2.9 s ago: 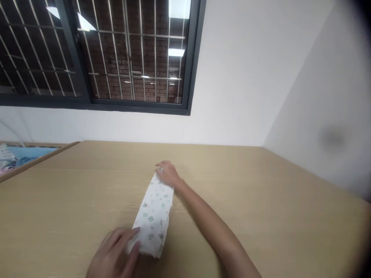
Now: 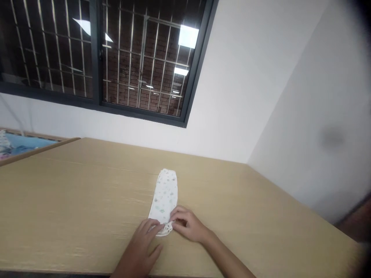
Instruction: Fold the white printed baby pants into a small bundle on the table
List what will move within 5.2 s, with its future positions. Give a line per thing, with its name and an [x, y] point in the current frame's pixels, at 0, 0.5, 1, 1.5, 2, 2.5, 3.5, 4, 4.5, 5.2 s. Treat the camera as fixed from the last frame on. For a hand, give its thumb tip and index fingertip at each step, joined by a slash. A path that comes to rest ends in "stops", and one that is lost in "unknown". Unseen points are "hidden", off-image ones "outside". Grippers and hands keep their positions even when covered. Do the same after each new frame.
white printed baby pants: [165, 201] [167, 199] [168, 189] [168, 183] [169, 189] [166, 205] [164, 201] [167, 200] [167, 195] [167, 188]
left hand: [156, 241]/[164, 226] [155, 219]/[160, 219] [166, 184]/[160, 189] [164, 169]/[162, 173] [166, 185]/[168, 182] [172, 184]/[173, 178] [155, 196]/[157, 187] [161, 209]/[162, 202] [160, 200]/[162, 202] [163, 177]/[163, 177]
right hand: [173, 226]/[169, 226] [170, 240]/[167, 217] [176, 187]/[175, 192] [178, 172]/[177, 178] [174, 183]/[172, 179] [165, 191]/[162, 181] [173, 197]/[171, 188] [171, 213]/[171, 196] [173, 199]/[170, 201] [175, 176]/[173, 178]

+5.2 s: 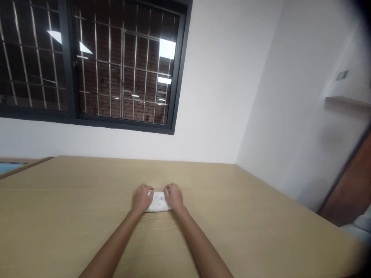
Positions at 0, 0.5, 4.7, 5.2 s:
white printed baby pants: [158, 202] hidden outside outside
left hand: [153, 190]/[153, 190] [161, 194]/[162, 189] outside unknown
right hand: [166, 188]/[164, 190] [154, 201]/[154, 190] outside unknown

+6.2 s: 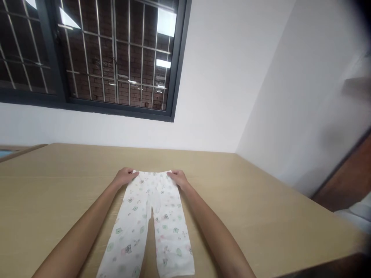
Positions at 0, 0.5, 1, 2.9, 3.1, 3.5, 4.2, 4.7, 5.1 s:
white printed baby pants: [152, 212] [151, 211] [152, 215] [127, 220] [128, 216] [139, 210] [140, 212] [142, 209] [143, 206]
left hand: [140, 173]/[130, 176] [138, 172]/[134, 175] [169, 202]/[160, 204] [105, 242]/[107, 240] [119, 245]/[125, 234] [153, 272]/[165, 236] outside/[170, 235] [153, 255]/[171, 236] [152, 269]/[167, 239]
right hand: [168, 174]/[174, 178] [166, 174]/[169, 176] [167, 174]/[167, 175] [133, 174]/[130, 171] [128, 187]/[124, 186] [132, 216]/[122, 216] [130, 215]/[120, 204] [135, 185]/[129, 177] [138, 171]/[136, 168]

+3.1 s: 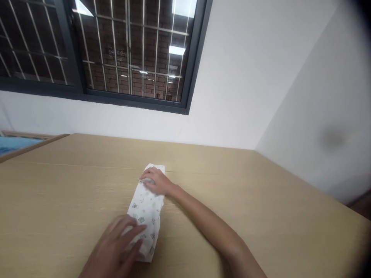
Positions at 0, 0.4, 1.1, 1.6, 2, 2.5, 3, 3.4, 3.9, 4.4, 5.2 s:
white printed baby pants: [146, 212] [157, 207] [158, 209] [158, 204] [159, 202] [159, 206] [160, 206] [161, 208] [159, 186] [158, 182] [159, 180]
left hand: [139, 241]/[144, 230] [173, 273]/[184, 237] outside/[192, 238] [172, 254]/[191, 238] [173, 270]/[188, 241] [151, 251]/[158, 240] [153, 249]/[157, 241] [154, 238]/[158, 243] [154, 170]/[150, 175] [150, 166]/[148, 170] [165, 173]/[164, 167]
right hand: [144, 181]/[140, 180] [150, 212]/[141, 211] [147, 210]/[137, 198] [150, 179]/[145, 171] [153, 165]/[151, 162] [172, 200]/[160, 198] [173, 228]/[170, 230] [172, 245]/[167, 234] [168, 174]/[168, 176] [165, 170]/[166, 170] [155, 184]/[154, 170]

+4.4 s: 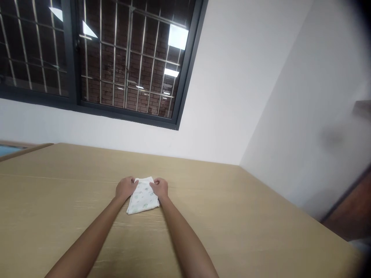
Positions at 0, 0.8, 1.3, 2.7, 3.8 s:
white printed baby pants: [143, 197] [145, 195] [145, 197] [155, 200] hidden
left hand: [137, 180]/[135, 183] [151, 187]/[151, 181] [140, 194]/[142, 183] [149, 194]/[151, 196] [158, 190]/[159, 186]
right hand: [152, 183]/[153, 184] [141, 199]/[141, 183] [149, 193]/[149, 183] [164, 193]/[162, 198] [154, 194]/[152, 186]

